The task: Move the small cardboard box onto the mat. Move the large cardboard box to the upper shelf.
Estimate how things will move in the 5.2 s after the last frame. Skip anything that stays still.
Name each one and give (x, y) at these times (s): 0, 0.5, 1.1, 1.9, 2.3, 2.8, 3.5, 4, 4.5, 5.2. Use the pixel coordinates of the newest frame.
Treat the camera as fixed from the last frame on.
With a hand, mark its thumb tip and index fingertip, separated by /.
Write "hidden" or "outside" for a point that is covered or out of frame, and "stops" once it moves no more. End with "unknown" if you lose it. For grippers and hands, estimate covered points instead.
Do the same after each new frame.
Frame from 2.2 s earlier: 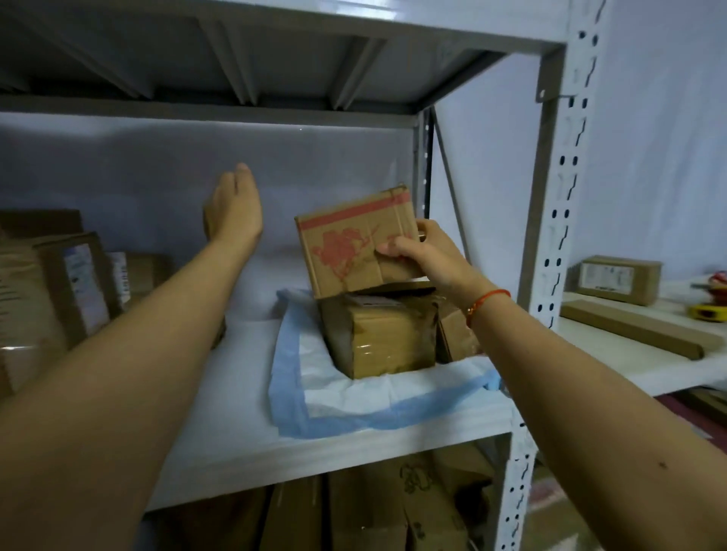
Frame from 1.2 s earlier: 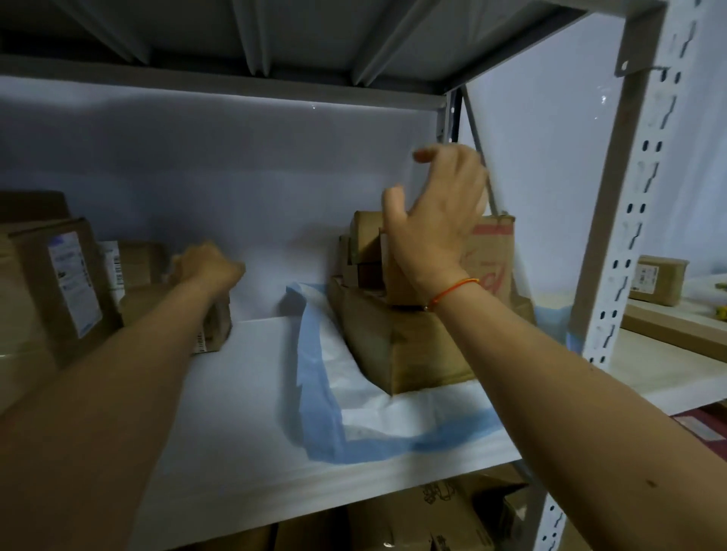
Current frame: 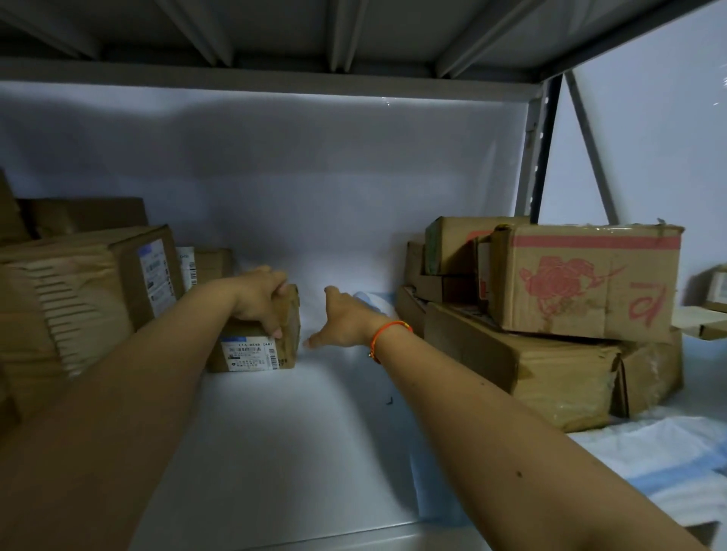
small box with blue-and-white label: (254, 333) (239, 334) (402, 141) (513, 184) (515, 184) (509, 189) stops
large box with blue-and-white label: (91, 307) (91, 307) (91, 307) (91, 307) (91, 307) (91, 307) (91, 307) (70, 332) (107, 323) (200, 372)
left hand: (280, 336)/(280, 298) (245, 293)/(259, 293) (355, 151)/(353, 159) (474, 195)/(473, 208) (464, 184)/(483, 206) (378, 204)/(359, 220) (115, 313)/outside (150, 300)/outside (144, 302)/(16, 291) (94, 355)/(51, 373)
right hand: (306, 342)/(329, 296) (262, 354)/(281, 292) (427, 94)/(429, 126) (565, 183)/(556, 194) (583, 174)/(582, 176) (514, 151)/(504, 150) (254, 289)/(257, 298) (212, 284)/(206, 302) (199, 267)/(171, 293) (265, 335)/(288, 345)

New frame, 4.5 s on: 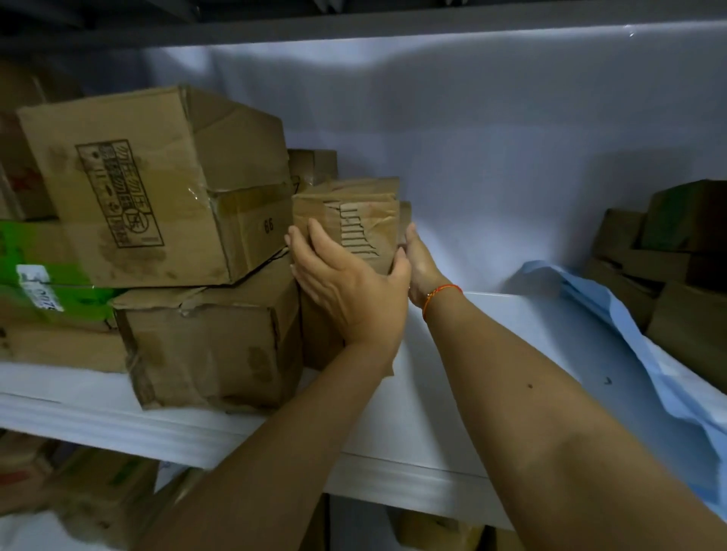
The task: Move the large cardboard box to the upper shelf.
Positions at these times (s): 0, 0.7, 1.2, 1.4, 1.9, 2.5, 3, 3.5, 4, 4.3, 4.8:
large box with blue-and-white label: (349, 261) (483, 301) outside hidden hidden hidden outside outside outside stops
small box labeled 500 E72 048: (404, 222) (404, 222) (404, 222) (404, 222) (404, 222) (404, 222) (404, 222) (404, 222) (404, 222) (404, 222) (375, 244)
left hand: (403, 247)/(313, 226) (478, 289)/(396, 298) unknown
right hand: (413, 219)/(378, 241) (588, 293)/(566, 306) unknown

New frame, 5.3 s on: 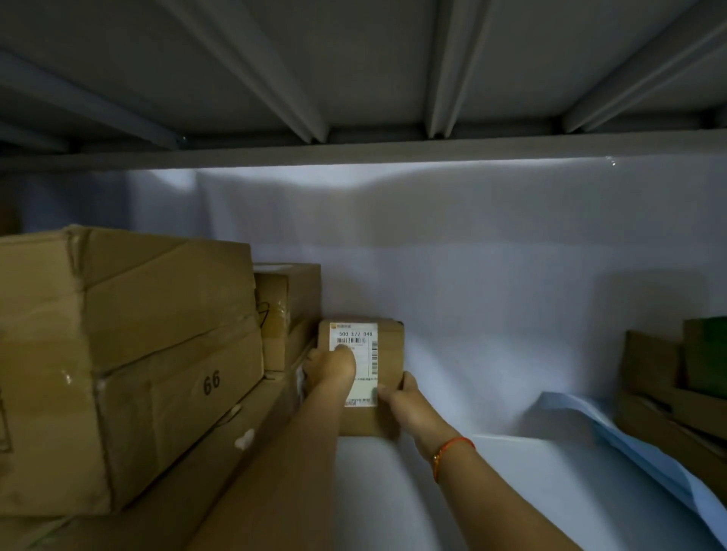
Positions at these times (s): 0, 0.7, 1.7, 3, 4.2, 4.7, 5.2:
small box labeled 500 E72 048: (360, 376) (446, 391) hidden outside outside stops
stamped cardboard box marked 5642: (119, 364) (119, 364) (119, 364) (119, 364) (119, 364) (64, 366) (72, 399)
left hand: (334, 343)/(327, 353) (428, 354)/(387, 364) unknown
right hand: (378, 393)/(387, 379) (504, 426)/(507, 390) unknown

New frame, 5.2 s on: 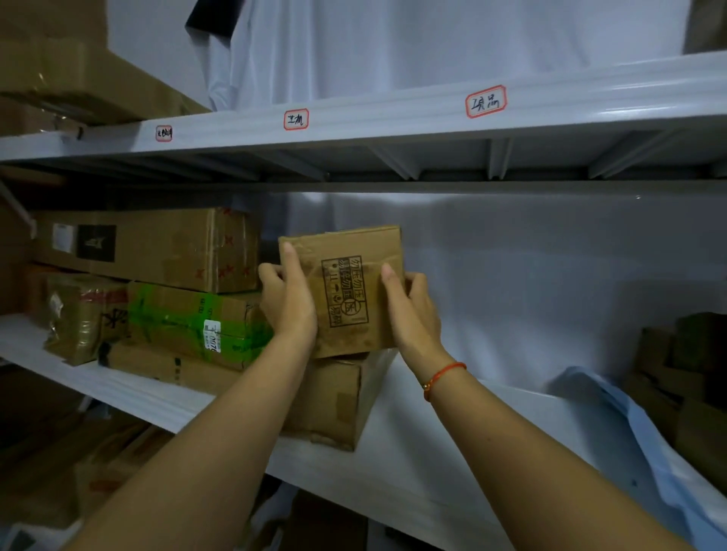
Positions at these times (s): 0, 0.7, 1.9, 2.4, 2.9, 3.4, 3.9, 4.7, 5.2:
stamped cardboard box marked 5642: (343, 292) (418, 297) outside outside outside stops
torn cardboard box marked 5050: (335, 400) (335, 400) (335, 400) (335, 400) (335, 400) (335, 400) (331, 380) (340, 336) outside
left hand: (282, 245)/(293, 272) (331, 277)/(356, 281) outside (580, 18)/outside (483, 133)/(474, 130) (327, 293)/(308, 280) (289, 337)/(273, 346) (212, 362)/(252, 359) (123, 21)/(111, 3)
right hand: (387, 262)/(391, 277) (541, 184)/(533, 236) outside outside (614, 124)/(608, 114) (384, 300)/(396, 289) (361, 340)/(358, 359) (399, 301)/(395, 306) outside

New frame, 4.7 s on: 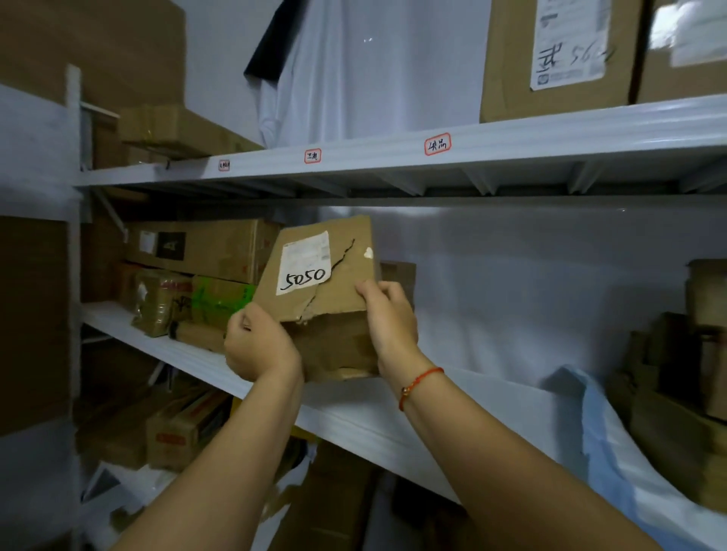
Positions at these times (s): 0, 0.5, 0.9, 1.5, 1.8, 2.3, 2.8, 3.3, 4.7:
torn cardboard box marked 5050: (320, 298) (273, 51) (357, 1) (408, 58) (414, 59) (425, 64) stops
cardboard box marked 5579: (399, 282) (399, 282) (399, 282) (399, 282) (399, 282) (399, 282) (399, 282) (374, 290) (250, 209)
left hand: (245, 311)/(269, 313) (211, 140)/(207, 133) (317, 45)/(305, 34) (400, 101)/(372, 75) (400, 105)/(379, 86) (340, 173)/(333, 166) (343, 252)/(335, 245) (338, 249)/(350, 263) (190, 258)/(180, 256)
right hand: (362, 279)/(365, 284) (347, 98)/(357, 86) (400, 13)/(423, 3) (442, 97)/(447, 96) (435, 111)/(444, 127) (368, 186)/(372, 186) (390, 266)/(402, 265) (383, 258)/(391, 267) (274, 207)/(275, 195)

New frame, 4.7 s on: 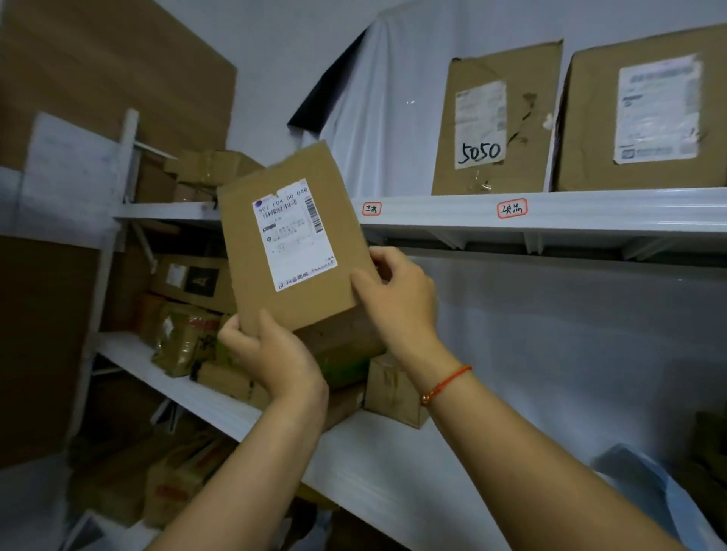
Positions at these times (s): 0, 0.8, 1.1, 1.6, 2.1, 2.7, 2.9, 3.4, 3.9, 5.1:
cardboard box marked 5579: (301, 256) (380, 109) (403, 114) (394, 138) stops
plain taped cardboard box: (396, 391) (396, 391) (396, 391) (396, 391) (396, 391) (399, 383) (403, 386) (402, 338) (310, 284) (292, 130)
left hand: (261, 312)/(248, 308) (346, 153)/(322, 131) (366, 177)/(349, 153) (355, 182)/(345, 172) (379, 319)/(378, 315) (384, 360)/(385, 366) (386, 361)/(387, 367) (365, 337)/(366, 336) (267, 329)/(266, 331) (263, 153)/(252, 140)
right hand: (357, 267)/(356, 253) (393, 167)/(390, 141) (391, 179)/(401, 179) (382, 204)/(393, 209) (417, 329)/(423, 330) (422, 364)/(426, 378) (428, 365)/(427, 374) (439, 332)/(437, 327) (354, 289)/(356, 261) (318, 170)/(331, 145)

